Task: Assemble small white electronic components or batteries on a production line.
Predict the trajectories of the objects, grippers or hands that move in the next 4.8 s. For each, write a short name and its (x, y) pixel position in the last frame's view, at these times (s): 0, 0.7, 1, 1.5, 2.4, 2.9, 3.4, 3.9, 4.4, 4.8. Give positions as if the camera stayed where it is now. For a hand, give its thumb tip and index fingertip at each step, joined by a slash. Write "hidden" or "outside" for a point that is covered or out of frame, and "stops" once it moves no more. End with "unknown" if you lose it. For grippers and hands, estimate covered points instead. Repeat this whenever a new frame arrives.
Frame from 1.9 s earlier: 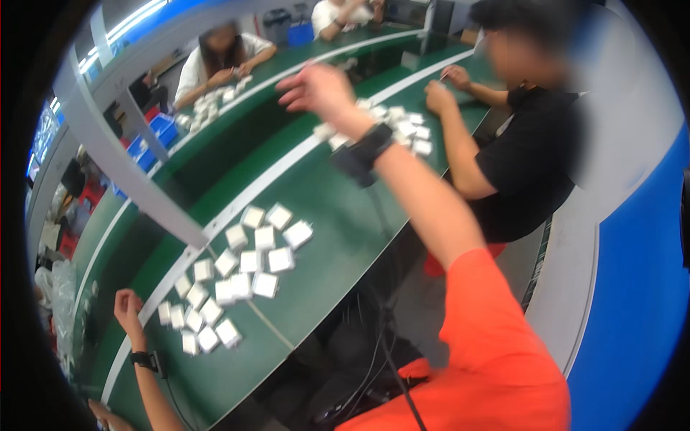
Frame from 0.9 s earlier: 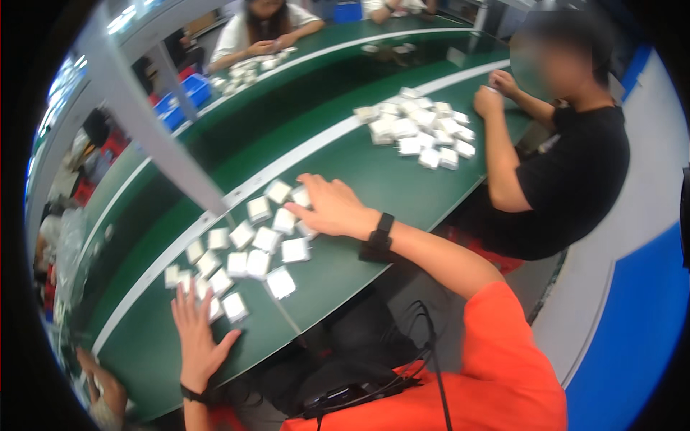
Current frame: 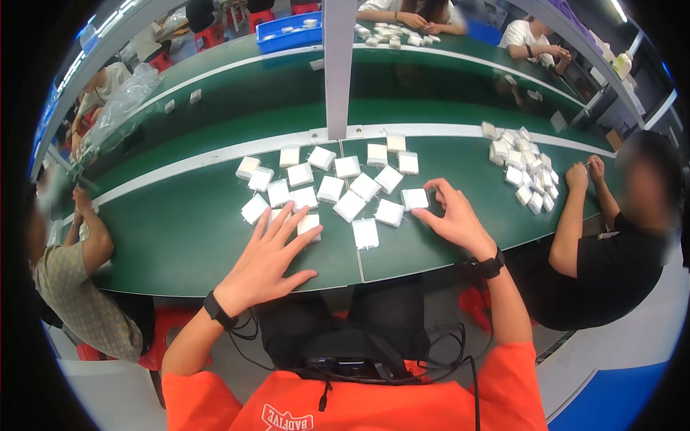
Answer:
white USB wall charger: (365, 234) (354, 250) (347, 246) (331, 244) (350, 251) stops
left hand: (312, 274)/(319, 228) (348, 264)/(362, 236) (339, 252)/(349, 223) (312, 243)/(327, 215) (350, 266)/(347, 234) (356, 270)/(353, 235) (352, 270)/(350, 237) (350, 270)/(351, 237) (355, 270)/(351, 237) (355, 270)/(351, 237)
right hand: (417, 213)/(428, 186) (420, 216)/(432, 188) (407, 247)/(412, 215) (356, 260)/(359, 243) (354, 263)/(363, 246) (363, 250)/(367, 238) (358, 257)/(354, 245) (362, 268)/(351, 259) (358, 252)/(356, 241) (359, 250)/(358, 242)

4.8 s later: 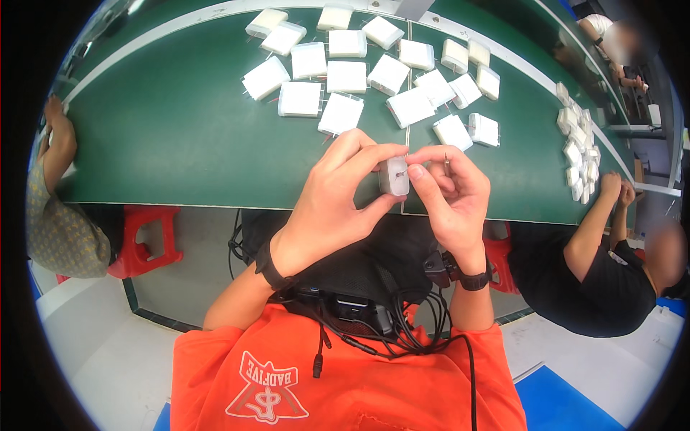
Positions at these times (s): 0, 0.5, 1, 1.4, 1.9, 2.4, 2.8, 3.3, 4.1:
thin metal pick tool: (446, 164) (447, 163) (456, 170) (450, 163) hidden hidden hidden (460, 153) (446, 170)
left hand: (390, 193)/(403, 149) (394, 195)/(405, 150) (392, 198)/(406, 150) (391, 193)/(404, 151) (393, 203)/(402, 160) (396, 195)/(402, 152) (396, 202)/(403, 157) (399, 199)/(411, 154) (399, 206)/(409, 163)
right hand: (409, 170)/(410, 158) (412, 163)/(412, 153) (428, 176)/(423, 161) (420, 169)/(411, 148) (404, 179)/(411, 166) (400, 164)/(412, 162) (406, 175)/(416, 168) (466, 149)/(444, 153) (451, 163)/(436, 163)

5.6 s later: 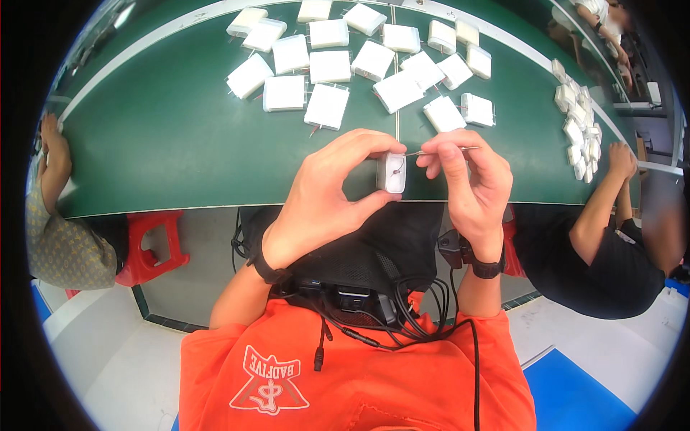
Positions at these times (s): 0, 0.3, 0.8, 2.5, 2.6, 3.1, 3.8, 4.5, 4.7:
thin metal pick tool: (442, 151) (434, 151) (417, 130) (440, 166) (441, 165) (446, 165) (461, 158) (478, 161) (459, 145)
right hand: (437, 144)/(428, 145) (425, 144)/(426, 140) (416, 128)/(413, 138) (441, 158)/(425, 156) (442, 158)/(426, 156) (439, 156)/(426, 158) (469, 151)/(446, 154) (497, 140)/(462, 147) (432, 141)/(426, 145)

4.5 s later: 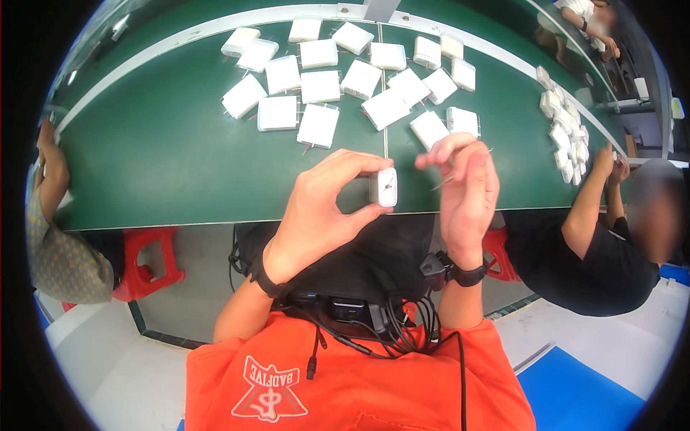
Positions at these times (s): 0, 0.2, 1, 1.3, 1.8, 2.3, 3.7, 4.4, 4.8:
thin metal pick tool: (460, 170) (441, 157) hidden hidden hidden hidden hidden hidden hidden
left hand: (382, 206)/(385, 167) (378, 201)/(381, 165) (389, 208)/(390, 165) (386, 206)/(388, 160) (388, 207)/(390, 165) (383, 207)/(385, 165) (372, 201)/(371, 158) (380, 207)/(380, 166) (382, 209)/(381, 169)
right hand: (478, 149)/(444, 158) (415, 154)/(409, 158) (406, 172)/(411, 171) (403, 171)/(407, 170) (401, 168)/(402, 168) (394, 185)/(400, 180) (381, 164)/(382, 166) (389, 172)/(402, 172) (392, 175)/(398, 175)

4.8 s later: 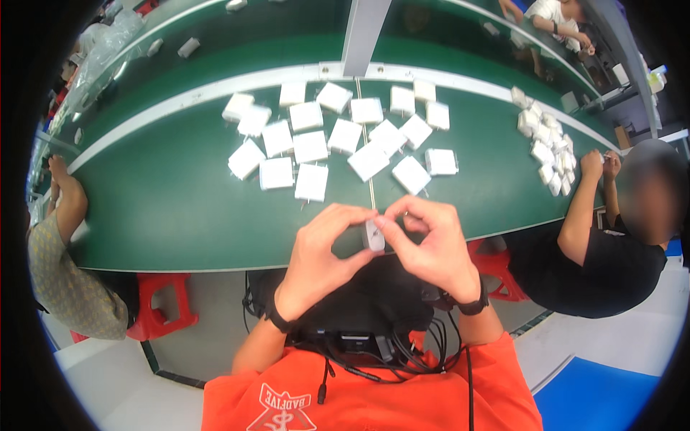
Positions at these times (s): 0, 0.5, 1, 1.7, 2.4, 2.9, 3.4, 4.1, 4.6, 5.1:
thin metal pick tool: hidden hidden hidden (406, 198) (406, 206) (409, 210) (409, 212) (422, 204) (422, 215) (411, 211)
right hand: (381, 220)/(387, 220) (372, 223)/(374, 226) (379, 220)/(387, 219) (385, 213)/(387, 212) (381, 217)/(379, 219) (383, 227)/(383, 222) (383, 227)/(387, 221) (396, 214)/(396, 207) (416, 206)/(401, 207) (413, 204)/(401, 209)

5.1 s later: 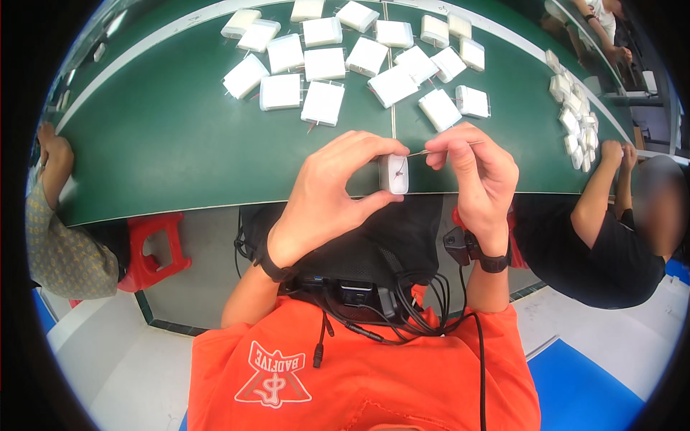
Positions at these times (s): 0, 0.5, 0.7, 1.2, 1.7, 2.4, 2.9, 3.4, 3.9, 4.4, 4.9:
thin metal pick tool: (443, 149) (442, 151) (441, 150) (438, 150) (428, 151) (435, 150) (440, 149) (450, 132) (444, 143) (456, 155) (437, 153)
left hand: (394, 196)/(401, 154) (393, 197)/(400, 154) (393, 196)/(401, 152) (393, 197)/(401, 153) (392, 196)/(400, 151) (395, 193)/(398, 146) (395, 195)/(392, 144) (397, 195)/(392, 134) (395, 195)/(392, 134) (394, 195)/(398, 152) (394, 196)/(396, 154)
right hand: (447, 140)/(430, 144) (437, 143)/(429, 140) (436, 140)/(430, 138) (433, 140)/(427, 139) (414, 142)/(418, 142) (458, 131)/(448, 144) (410, 160)/(410, 155) (413, 187)/(411, 174) (405, 159)/(410, 150) (456, 137)/(438, 142) (438, 144)/(424, 147)

